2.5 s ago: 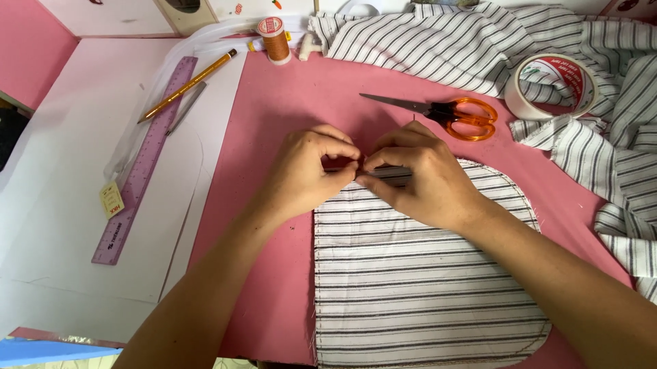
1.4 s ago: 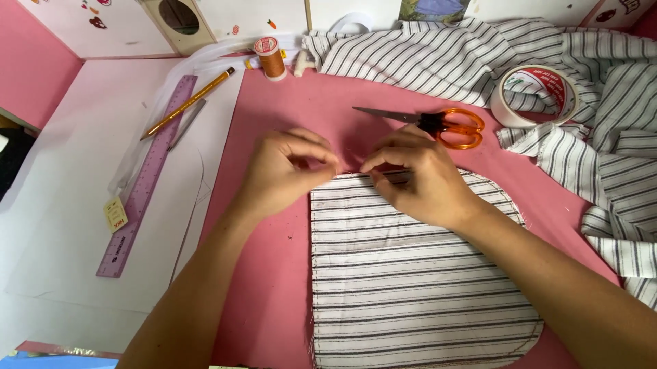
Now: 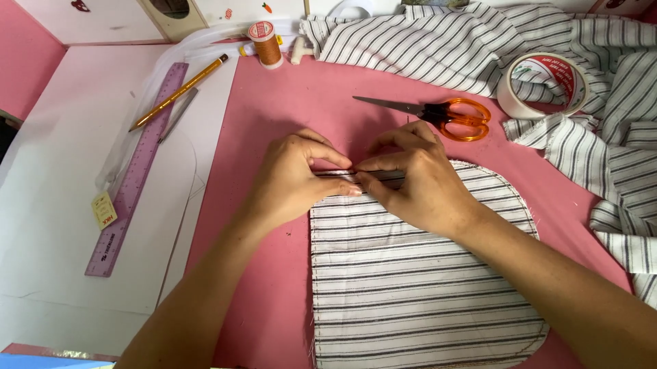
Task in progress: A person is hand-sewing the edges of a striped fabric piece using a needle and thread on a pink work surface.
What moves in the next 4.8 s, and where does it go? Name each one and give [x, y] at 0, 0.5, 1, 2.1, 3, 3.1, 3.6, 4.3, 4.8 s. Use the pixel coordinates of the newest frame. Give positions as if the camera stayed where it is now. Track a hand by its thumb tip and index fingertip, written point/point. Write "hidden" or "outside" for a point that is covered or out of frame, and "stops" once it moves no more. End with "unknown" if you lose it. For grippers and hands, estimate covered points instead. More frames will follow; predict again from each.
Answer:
left hand: [353, 193]/[353, 164] [342, 178]/[349, 166] [338, 168]/[341, 162] [333, 162]/[333, 159] [336, 171]/[337, 173] [334, 170]/[333, 171] [340, 175]/[335, 176] [343, 172]/[342, 176] [344, 169]/[345, 183]

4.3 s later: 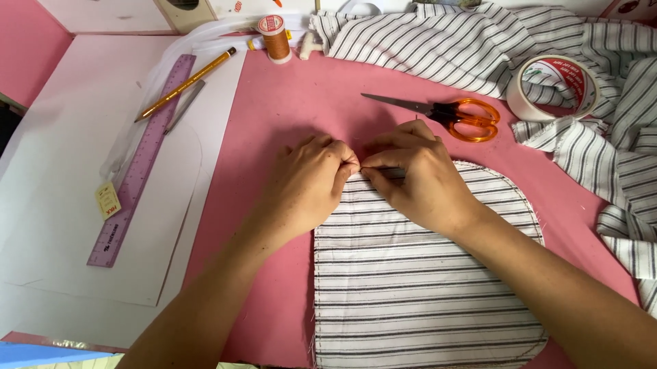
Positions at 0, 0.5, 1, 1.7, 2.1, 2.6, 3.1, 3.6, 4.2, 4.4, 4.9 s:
left hand: [350, 168]/[349, 172] [351, 166]/[352, 180] [347, 173]/[359, 172] [339, 178]/[350, 191] [355, 168]/[361, 167] [357, 163]/[358, 166] [357, 162]/[360, 160] [352, 162]/[361, 158] [354, 158]/[352, 158] [351, 163]/[344, 163] [347, 167]/[341, 168]

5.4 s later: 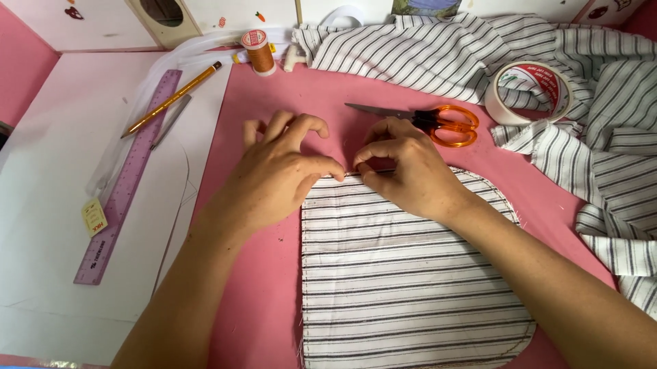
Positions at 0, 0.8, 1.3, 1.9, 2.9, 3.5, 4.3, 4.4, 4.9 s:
left hand: [318, 171]/[341, 178] [310, 171]/[341, 183] [310, 163]/[333, 181] [347, 166]/[351, 162] [347, 170]/[345, 154] [348, 170]/[344, 157] [346, 168]/[342, 156] [345, 168]/[341, 155] [341, 183]/[348, 171]
right hand: [364, 169]/[352, 168] [374, 169]/[362, 163] [375, 167]/[369, 167] [371, 170]/[365, 168] [365, 186]/[358, 187] [372, 178]/[364, 177] [361, 184]/[347, 180] [362, 184]/[349, 181] [365, 180]/[350, 175]

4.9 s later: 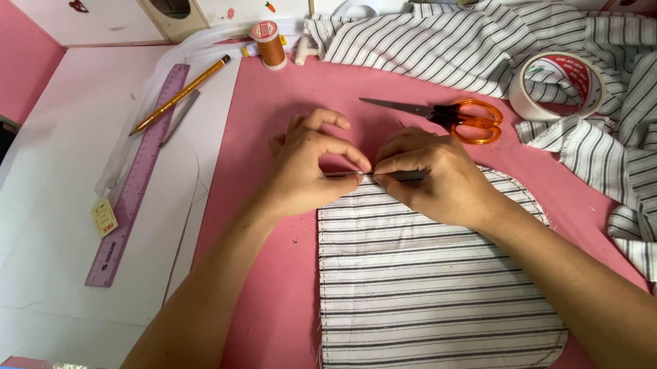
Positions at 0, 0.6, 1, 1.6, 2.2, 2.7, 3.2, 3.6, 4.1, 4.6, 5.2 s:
orange-handled scissors: [443, 115] [443, 115] [443, 115] [443, 115] [443, 115] [443, 115] [443, 115] [443, 115] [443, 115] [445, 120] [480, 130]
striped fabric piece with rounded corners: [437, 269] [438, 268] [444, 275] [446, 278] [442, 282] [440, 281] [441, 284] [441, 286] [441, 291] [446, 290] [444, 285]
left hand: [357, 181]/[364, 169] [351, 160]/[353, 161] [357, 150]/[359, 168] [363, 146]/[345, 165] [370, 147]/[359, 171] [345, 147]/[355, 141] [356, 171]/[362, 159] [358, 183]/[363, 170] [360, 182]/[367, 169] [365, 168]/[363, 170] [356, 166]/[361, 173]
right hand: [383, 179]/[367, 174] [374, 166]/[370, 162] [368, 164]/[365, 159] [372, 159]/[363, 160] [372, 157]/[363, 154] [365, 154]/[358, 153] [361, 156]/[365, 160] [363, 154]/[373, 160] [373, 159]/[369, 138] [479, 143]/[458, 102] [506, 157]/[477, 122]

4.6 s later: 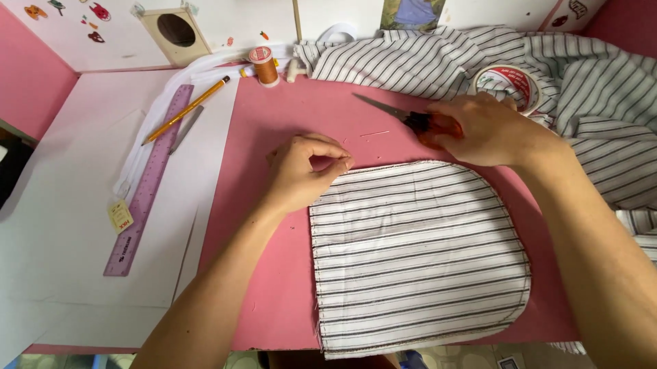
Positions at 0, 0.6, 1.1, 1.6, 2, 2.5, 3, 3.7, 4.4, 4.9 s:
orange-handled scissors: [416, 121] [443, 126] [426, 158] [423, 157] [422, 158] [422, 158] [420, 159] [419, 158] [441, 120] [426, 112]
left hand: [350, 160]/[348, 161] [342, 158]/[347, 165] [340, 157]/[339, 175] [342, 154]/[344, 169] [342, 154]/[342, 163] [341, 152]/[344, 153] [341, 151]/[338, 166] [339, 152]/[339, 165] [328, 126]/[332, 123] outside
right hand: [441, 135]/[424, 105] [463, 144]/[438, 118] [442, 168]/[421, 156] [444, 165]/[418, 150] [442, 168]/[416, 152] [442, 166]/[417, 155] [433, 169]/[412, 159] [436, 164]/[411, 156] [465, 119]/[448, 119] [436, 105]/[438, 103]

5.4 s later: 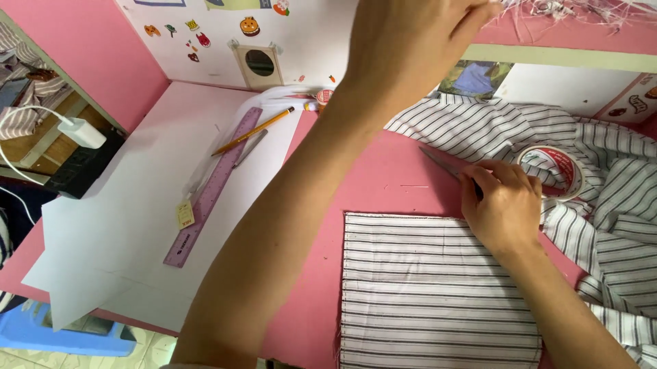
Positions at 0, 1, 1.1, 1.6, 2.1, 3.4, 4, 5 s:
orange-handled scissors: [462, 177] [452, 168] stops
orange thread spool: [323, 99] [326, 104] [332, 107] [412, 181] [432, 186] [454, 189] [455, 184] [461, 195]
right hand: [468, 177]/[465, 170] [441, 194]/[440, 180] [440, 194]/[440, 180] [417, 205]/[422, 163] [417, 212]/[432, 149] [432, 208]/[453, 171] [435, 190]/[446, 179] [430, 189]/[424, 179]

